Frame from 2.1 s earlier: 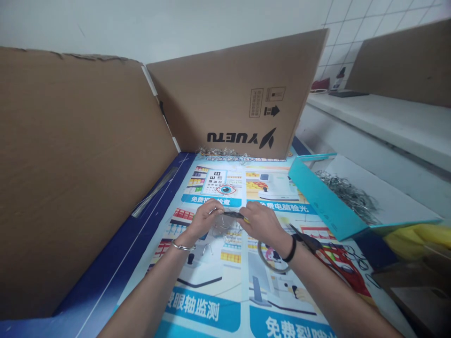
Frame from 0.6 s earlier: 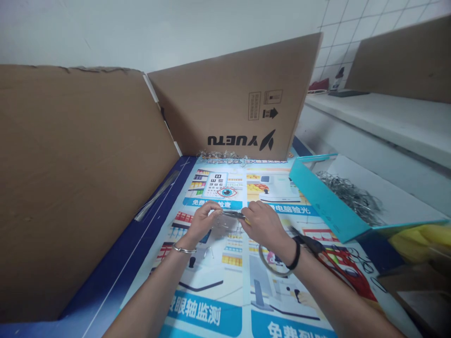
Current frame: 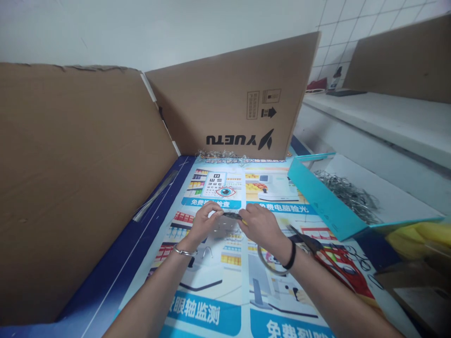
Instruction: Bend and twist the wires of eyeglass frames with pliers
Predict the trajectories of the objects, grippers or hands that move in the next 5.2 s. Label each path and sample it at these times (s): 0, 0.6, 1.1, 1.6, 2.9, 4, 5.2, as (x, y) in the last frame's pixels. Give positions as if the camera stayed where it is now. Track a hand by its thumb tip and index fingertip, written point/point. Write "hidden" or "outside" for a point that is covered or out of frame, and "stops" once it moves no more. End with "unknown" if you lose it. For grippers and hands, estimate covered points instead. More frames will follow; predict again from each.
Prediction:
yellow-handled pliers: (242, 219) (265, 207) (268, 210) stops
wire loop strung with small metal pieces: (223, 224) (228, 223) (231, 225) (233, 226) (230, 229) (232, 231) (233, 232)
left hand: (221, 211)/(222, 214) (221, 210)/(220, 212) (223, 211)/(222, 213) (226, 215)/(224, 216) (220, 214)/(221, 218) (226, 216)/(228, 219) (227, 219)/(230, 221)
right hand: (240, 219)/(242, 218) (263, 209)/(267, 205) (241, 219)/(240, 208) (243, 213)/(242, 216) (241, 217)/(240, 223) (242, 217)/(241, 222) (240, 219)/(236, 224)

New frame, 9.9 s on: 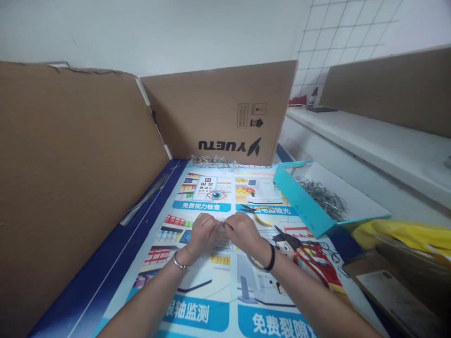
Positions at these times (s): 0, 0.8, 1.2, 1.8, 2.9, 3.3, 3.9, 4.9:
left hand: (219, 223)/(220, 229) (217, 225)/(220, 231) (218, 227)/(220, 233) (218, 225)/(219, 232) (211, 219)/(215, 220) (212, 219)/(215, 221) (212, 218)/(213, 223) (212, 219)/(213, 224)
right hand: (228, 223)/(228, 230) (226, 223)/(229, 232) (226, 225)/(229, 232) (225, 223)/(227, 230) (220, 216)/(220, 219) (221, 218)/(221, 222) (224, 215)/(223, 219) (223, 218)/(219, 221)

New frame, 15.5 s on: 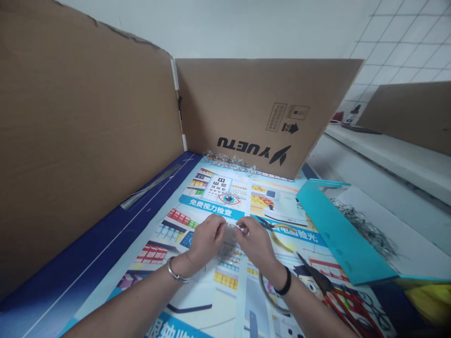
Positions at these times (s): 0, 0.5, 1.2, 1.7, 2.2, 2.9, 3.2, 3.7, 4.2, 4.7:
left hand: (223, 224)/(225, 227) (222, 224)/(225, 228) (223, 225)/(225, 229) (223, 224)/(224, 228) (223, 224)/(223, 227) (224, 224)/(226, 228) (225, 225)/(227, 230) (226, 226)/(229, 233) (227, 230)/(227, 237) (225, 230)/(225, 236)
right hand: (238, 228)/(237, 226) (239, 228)/(236, 231) (236, 229)/(234, 234) (236, 230)/(234, 234) (237, 227)/(234, 232) (236, 229)/(233, 232) (236, 229)/(233, 232) (237, 231)/(234, 234) stops

